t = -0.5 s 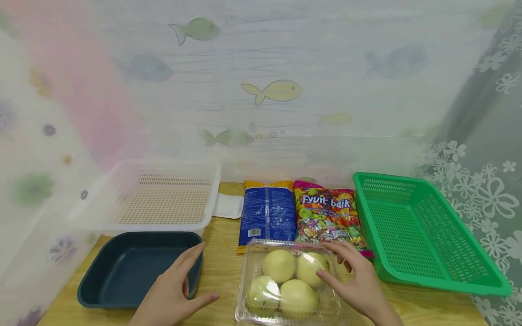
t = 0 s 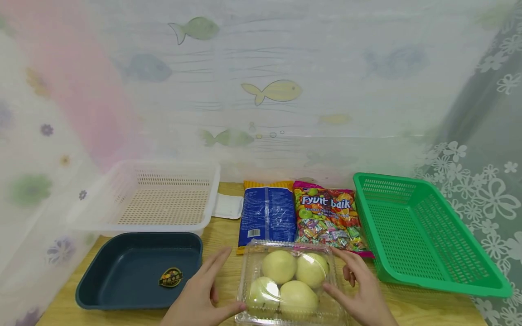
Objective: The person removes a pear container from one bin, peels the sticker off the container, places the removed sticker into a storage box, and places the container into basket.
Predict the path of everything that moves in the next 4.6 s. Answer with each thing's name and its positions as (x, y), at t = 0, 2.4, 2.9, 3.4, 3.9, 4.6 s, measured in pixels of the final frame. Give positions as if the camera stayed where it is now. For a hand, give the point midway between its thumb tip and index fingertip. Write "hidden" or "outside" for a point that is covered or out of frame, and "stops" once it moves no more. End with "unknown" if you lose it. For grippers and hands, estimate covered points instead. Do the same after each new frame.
clear plastic container of pears: (289, 284) (290, 282) (291, 280) (292, 264) (291, 239) (286, 231)
left hand: (239, 272) (250, 276) (250, 283) (250, 269) (246, 246) (240, 236)
right hand: (323, 265) (328, 288) (326, 284) (327, 268) (329, 245) (324, 236)

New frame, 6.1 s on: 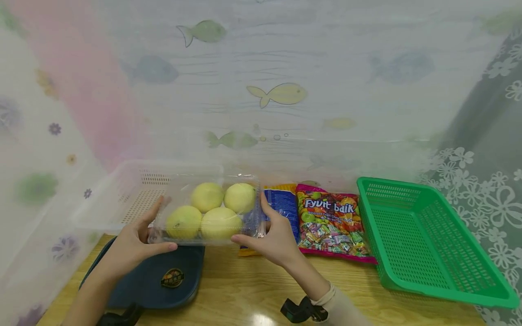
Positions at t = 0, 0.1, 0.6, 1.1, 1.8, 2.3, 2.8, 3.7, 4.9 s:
clear plastic container of pears: (209, 210) (205, 209) (185, 201) (166, 196) (154, 194) (150, 192) (154, 190) (162, 191) (166, 197)
left hand: (168, 217) (164, 216) (142, 210) (122, 204) (112, 198) (108, 195) (115, 193) (129, 193) (133, 195)
right hand: (246, 211) (242, 210) (221, 203) (202, 198) (188, 196) (180, 191) (180, 188) (185, 185) (185, 188)

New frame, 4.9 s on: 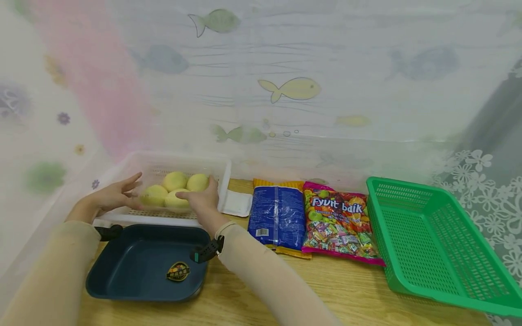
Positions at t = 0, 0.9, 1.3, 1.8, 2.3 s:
left hand: (141, 188) (145, 186) (144, 180) (144, 183) (155, 191)
right hand: (193, 183) (194, 180) (195, 180) (209, 184) (231, 194)

